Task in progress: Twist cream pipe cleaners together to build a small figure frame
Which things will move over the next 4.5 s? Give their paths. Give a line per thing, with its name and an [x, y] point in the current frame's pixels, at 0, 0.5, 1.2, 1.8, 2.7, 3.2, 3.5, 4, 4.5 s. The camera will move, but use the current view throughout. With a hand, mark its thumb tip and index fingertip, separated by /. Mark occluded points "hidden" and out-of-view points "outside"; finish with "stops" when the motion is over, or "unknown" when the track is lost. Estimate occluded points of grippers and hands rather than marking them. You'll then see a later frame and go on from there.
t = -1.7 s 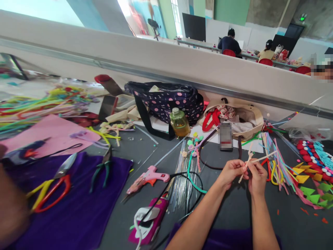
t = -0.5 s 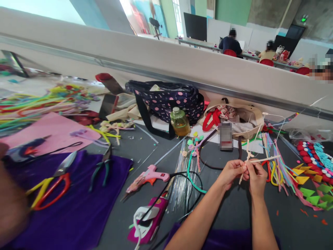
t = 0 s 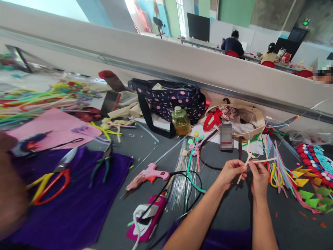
left hand: [248, 168]/[245, 169] [247, 169]/[248, 171] [248, 167]/[245, 168] [247, 168]/[247, 170] [247, 168]/[245, 171] [245, 168]/[245, 169] [241, 163]/[247, 167] [241, 165]/[245, 167] [245, 169]/[242, 168]

